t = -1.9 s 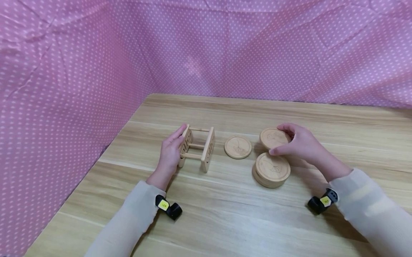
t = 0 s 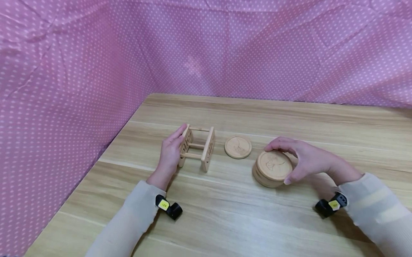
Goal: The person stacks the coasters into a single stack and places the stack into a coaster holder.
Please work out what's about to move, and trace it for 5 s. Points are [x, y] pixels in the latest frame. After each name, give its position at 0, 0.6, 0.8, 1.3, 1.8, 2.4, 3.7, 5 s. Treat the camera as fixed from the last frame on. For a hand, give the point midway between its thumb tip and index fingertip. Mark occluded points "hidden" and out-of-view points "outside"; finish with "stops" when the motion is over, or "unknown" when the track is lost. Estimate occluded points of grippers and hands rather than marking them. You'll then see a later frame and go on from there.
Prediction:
right hand: [272, 166] [271, 166] [271, 166] [271, 165] [273, 155] [269, 145] [250, 129] [241, 140]

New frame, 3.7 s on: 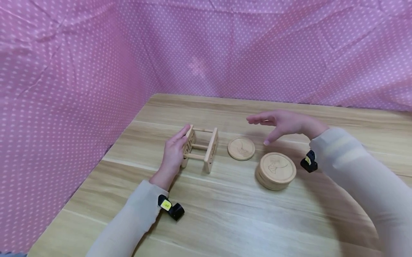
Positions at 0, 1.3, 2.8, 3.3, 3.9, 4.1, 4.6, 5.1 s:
round wooden coaster: [241, 149] [241, 149] [241, 146] [243, 146] [247, 141] [249, 139] [251, 134] [257, 135]
right hand: [253, 131] [245, 141] [241, 145] [243, 145] [248, 142] [250, 140] [252, 136] [258, 137]

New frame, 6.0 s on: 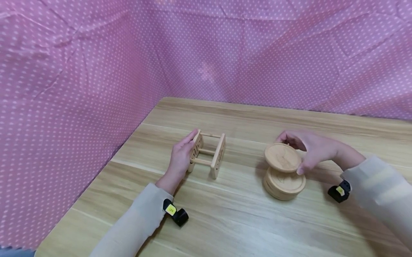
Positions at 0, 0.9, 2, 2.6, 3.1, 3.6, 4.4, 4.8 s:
round wooden coaster: [283, 158] [289, 173] [288, 174] [288, 174] [288, 174] [288, 174] hidden hidden
left hand: [192, 135] [193, 135] [193, 135] [193, 126] [253, 162] [267, 172] [275, 176] [277, 180]
right hand: [284, 160] [290, 173] [289, 171] [289, 167] [286, 167] [282, 167] [280, 171] [279, 172]

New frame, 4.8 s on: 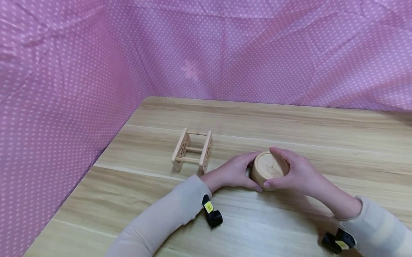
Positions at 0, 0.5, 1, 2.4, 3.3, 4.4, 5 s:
stack of wooden coasters: [270, 171] [270, 171] [270, 172] [266, 174] [265, 174] [261, 173] [256, 170]
left hand: [262, 173] [263, 174] [261, 175] [258, 169] [259, 174] [256, 174] [251, 173]

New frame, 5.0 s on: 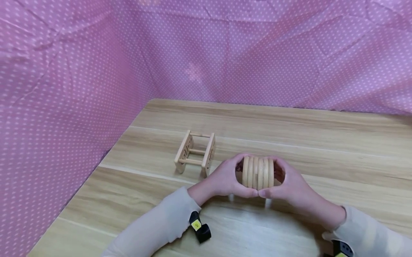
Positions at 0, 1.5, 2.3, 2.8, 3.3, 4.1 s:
stack of wooden coasters: [258, 173] [229, 154] [203, 145] [194, 144] [189, 139] [192, 144]
left hand: [254, 175] [226, 157] [201, 147] [191, 145] [187, 140] [189, 144]
right hand: [257, 175] [229, 156] [205, 149] [194, 147] [189, 142] [191, 145]

